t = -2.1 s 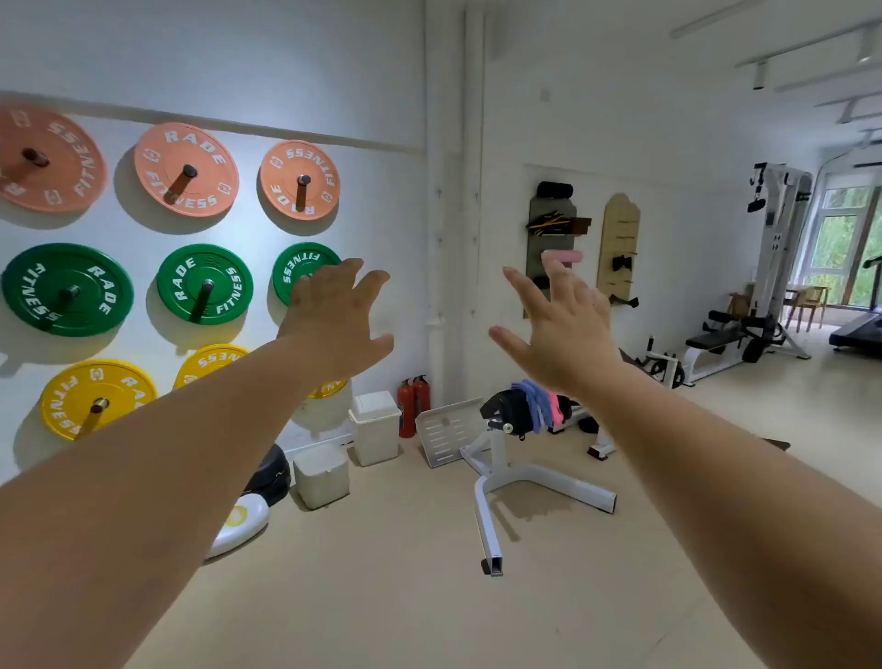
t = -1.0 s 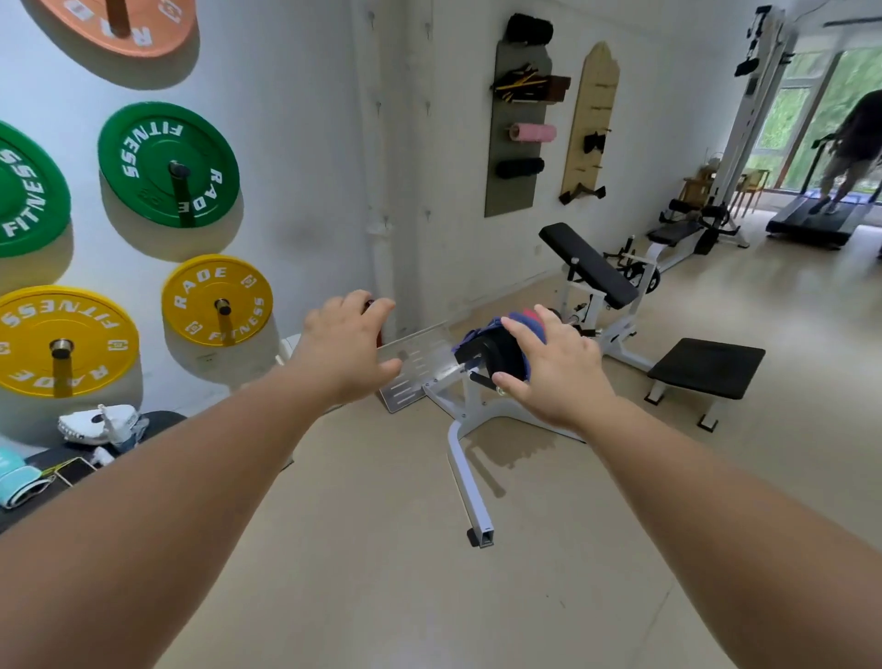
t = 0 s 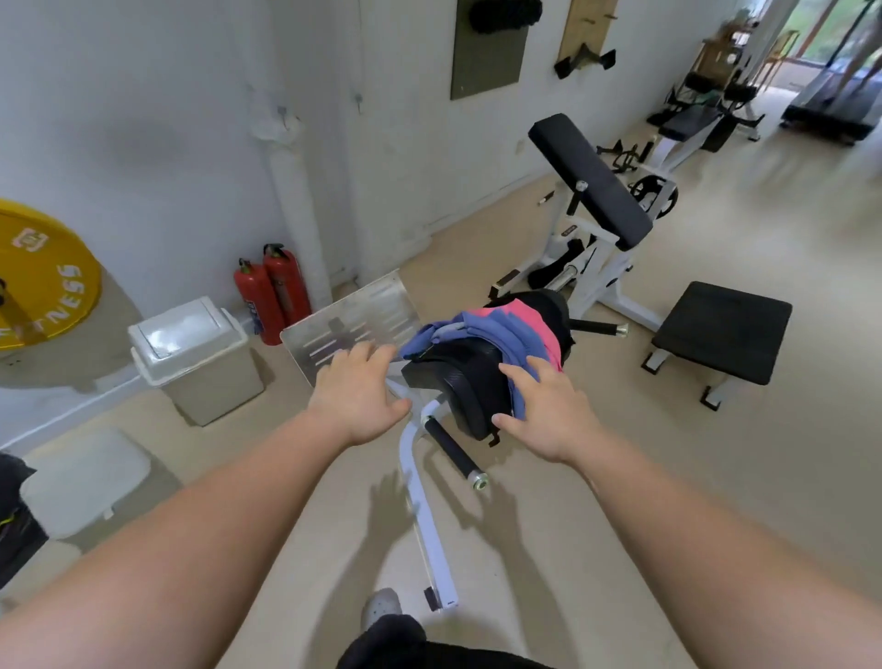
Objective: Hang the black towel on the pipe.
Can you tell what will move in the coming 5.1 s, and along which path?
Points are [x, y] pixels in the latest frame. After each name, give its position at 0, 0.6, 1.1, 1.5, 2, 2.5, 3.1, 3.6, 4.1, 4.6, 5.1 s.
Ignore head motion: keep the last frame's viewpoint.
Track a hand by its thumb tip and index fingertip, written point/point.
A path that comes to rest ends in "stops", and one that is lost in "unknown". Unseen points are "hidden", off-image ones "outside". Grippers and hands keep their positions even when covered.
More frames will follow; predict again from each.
black towel: [473, 375] [473, 375] [461, 374] [459, 377] [484, 370] [515, 331] [499, 327] [499, 334] [470, 309] [394, 300] [259, 354]
black towel: [547, 314] [547, 314] [547, 314] [547, 314] [547, 314] [547, 314] [537, 314] [535, 324] [553, 272] [500, 214] [351, 293]
left hand: [409, 399]/[395, 346] [444, 357]/[438, 332] [464, 375]/[460, 356] [452, 380]/[459, 357] [487, 356]/[489, 328] [507, 304]/[507, 311] [506, 297]/[513, 293] [505, 310]/[513, 307] [490, 278]/[493, 282] [400, 251]/[398, 252] [225, 272]/[245, 284]
right hand: [494, 414]/[504, 361] [486, 362]/[484, 342] [487, 370]/[491, 357] [477, 374]/[485, 369] [502, 363]/[502, 361] [544, 296]/[545, 291] [556, 312]/[561, 312] [569, 341]/[565, 335] [558, 248]/[549, 245] [493, 177]/[472, 145] [334, 226]/[313, 220]

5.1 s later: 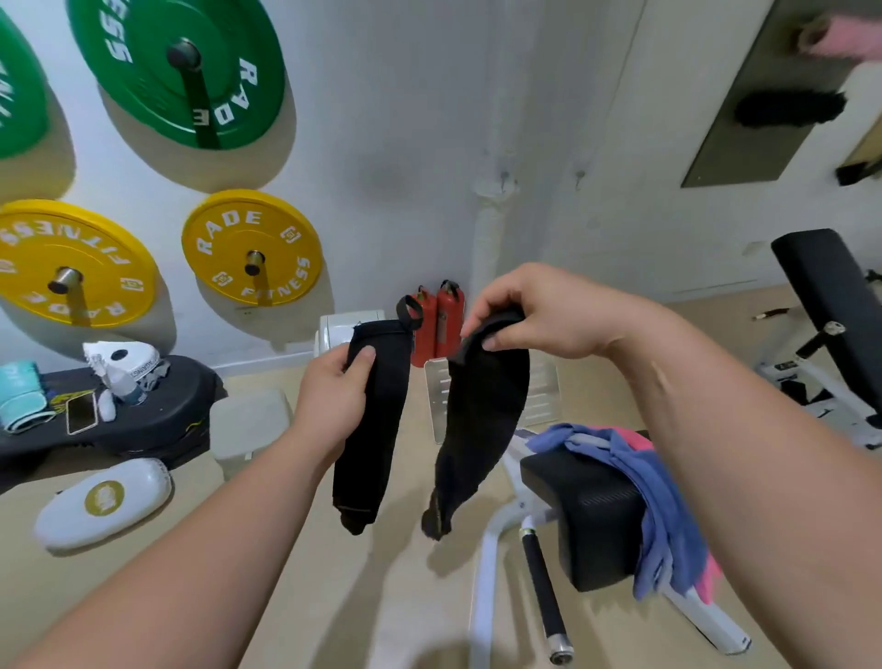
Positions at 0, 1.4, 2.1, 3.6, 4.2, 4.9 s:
black towel: [372, 421] [379, 432] [326, 429] [429, 248] [475, 231] [561, 252]
black towel: [478, 414] [349, 442] [296, 436] [416, 239] [470, 223] [563, 250]
left hand: [368, 348]/[381, 366] [311, 360]/[327, 346] [266, 364]/[295, 343] [420, 151]/[417, 156] [493, 153]/[494, 156] [567, 185]/[569, 188]
right hand: [487, 345]/[466, 337] [340, 343]/[351, 340] [348, 313]/[316, 312] [422, 144]/[419, 140] [494, 152]/[493, 149] [578, 189]/[573, 189]

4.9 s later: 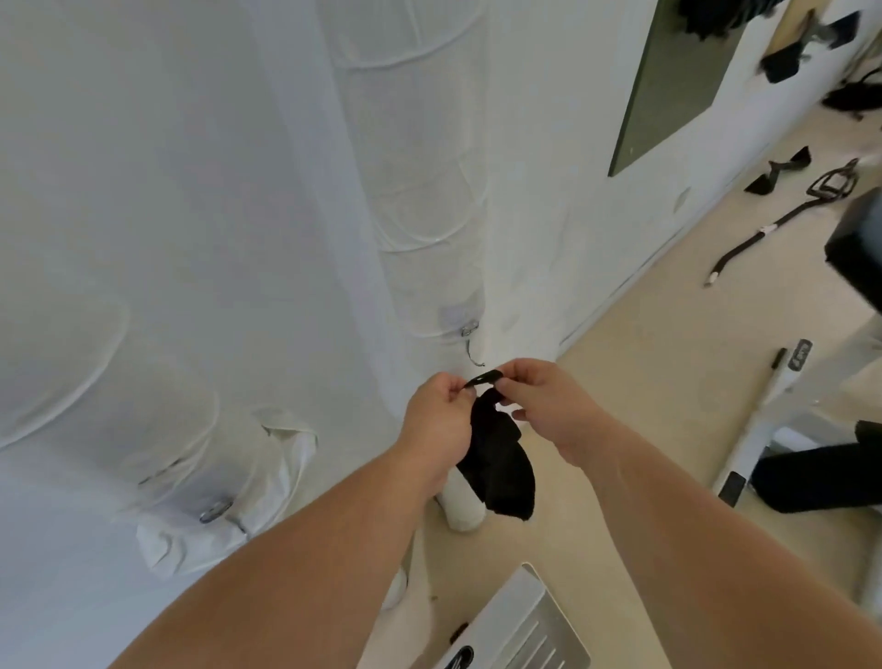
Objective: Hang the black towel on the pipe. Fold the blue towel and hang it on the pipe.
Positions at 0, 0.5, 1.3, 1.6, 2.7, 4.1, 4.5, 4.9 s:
black towel: [496, 455] [488, 448] [482, 434] stops
black towel: [502, 463] [489, 455] [484, 443] stops
left hand: [464, 385]/[476, 392] [469, 363]/[474, 367] [391, 468]/[412, 459] [339, 638]/[368, 613] unknown
right hand: [498, 382]/[487, 389] [489, 358]/[483, 360] [509, 457]/[496, 450] [501, 654]/[497, 652] unknown

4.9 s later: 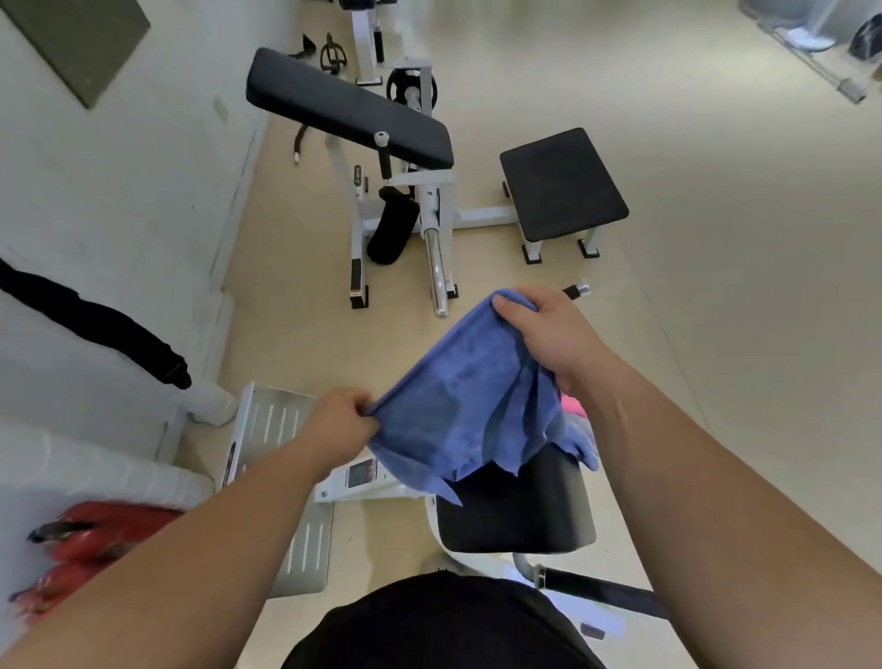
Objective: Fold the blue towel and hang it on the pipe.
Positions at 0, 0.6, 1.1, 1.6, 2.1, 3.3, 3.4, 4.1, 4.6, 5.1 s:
blue towel: [462, 397] [277, 476] [55, 615] outside outside outside outside outside outside outside
left hand: [363, 428]/[362, 426] [171, 480]/[194, 473] [25, 568]/[24, 548] outside outside outside outside outside outside outside
right hand: [498, 296]/[496, 319] [349, 420]/[362, 429] [53, 520]/[49, 535] [33, 494]/[12, 500] outside outside outside outside outside outside

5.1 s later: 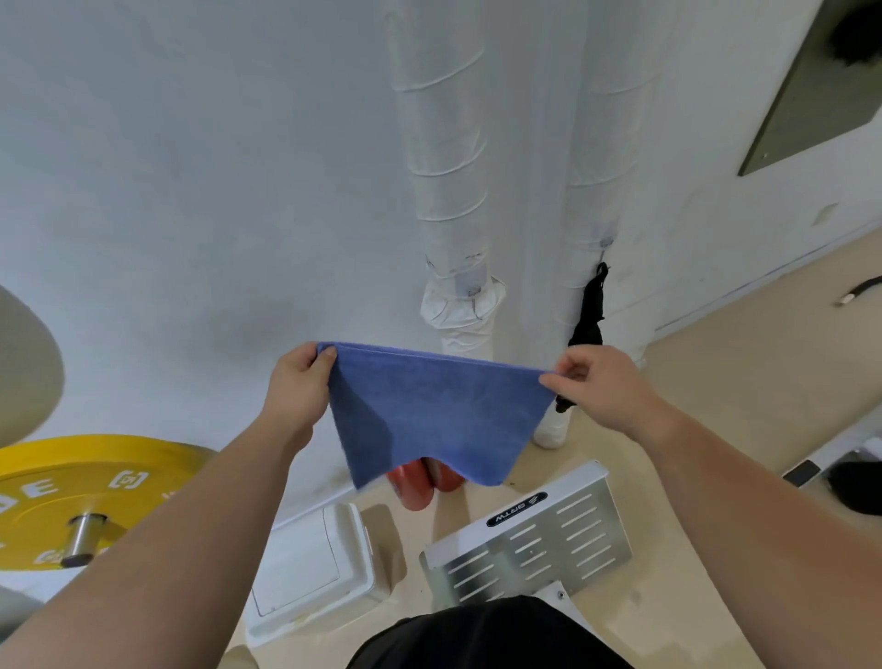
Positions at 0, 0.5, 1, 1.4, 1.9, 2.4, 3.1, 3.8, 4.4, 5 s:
blue towel: [434, 410] [474, 411] [489, 422] [506, 435] [492, 432] [477, 375] [522, 390] [519, 395] [476, 373] [502, 411]
left hand: [328, 348]/[344, 361] [366, 342]/[382, 357] [459, 360]/[476, 376] [474, 365]/[499, 364] [480, 363]/[501, 363] [422, 311]/[439, 310] [499, 320]/[532, 254] [484, 349]/[535, 341] [410, 305]/[442, 265] [431, 391]/[456, 345]
right hand: [546, 381]/[562, 389] [598, 349]/[591, 345] [516, 375]/[485, 369] [490, 375]/[491, 369] [487, 370]/[500, 367] [530, 322]/[544, 323] [542, 300]/[555, 305] [550, 328]/[535, 330] [524, 438]/[509, 421] [564, 431]/[546, 405]

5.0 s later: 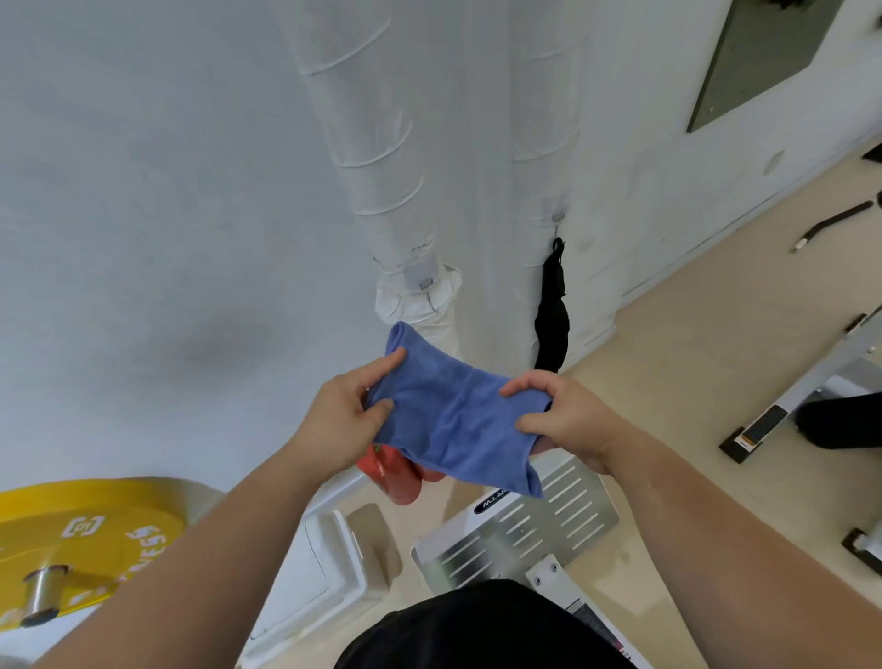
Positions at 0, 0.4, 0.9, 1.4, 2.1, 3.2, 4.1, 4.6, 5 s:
blue towel: [458, 414] [464, 413] [450, 416] [464, 415] [472, 391] [403, 329] [424, 287] [426, 295] [429, 295]
left hand: [380, 402]/[401, 350] [461, 414]/[460, 372] [420, 414]/[451, 369] [404, 394]/[410, 348] [454, 421]/[440, 372] [371, 329]/[383, 312] [411, 310]/[404, 293] [421, 316]/[413, 304] [429, 310]/[408, 312]
right hand: [524, 426]/[503, 400] [465, 392]/[469, 375] [457, 395]/[475, 321] [490, 355]/[492, 296] [494, 389]/[481, 349] [429, 316]/[426, 298] [447, 293]/[443, 271] [445, 302]/[449, 282] [443, 303]/[450, 279]

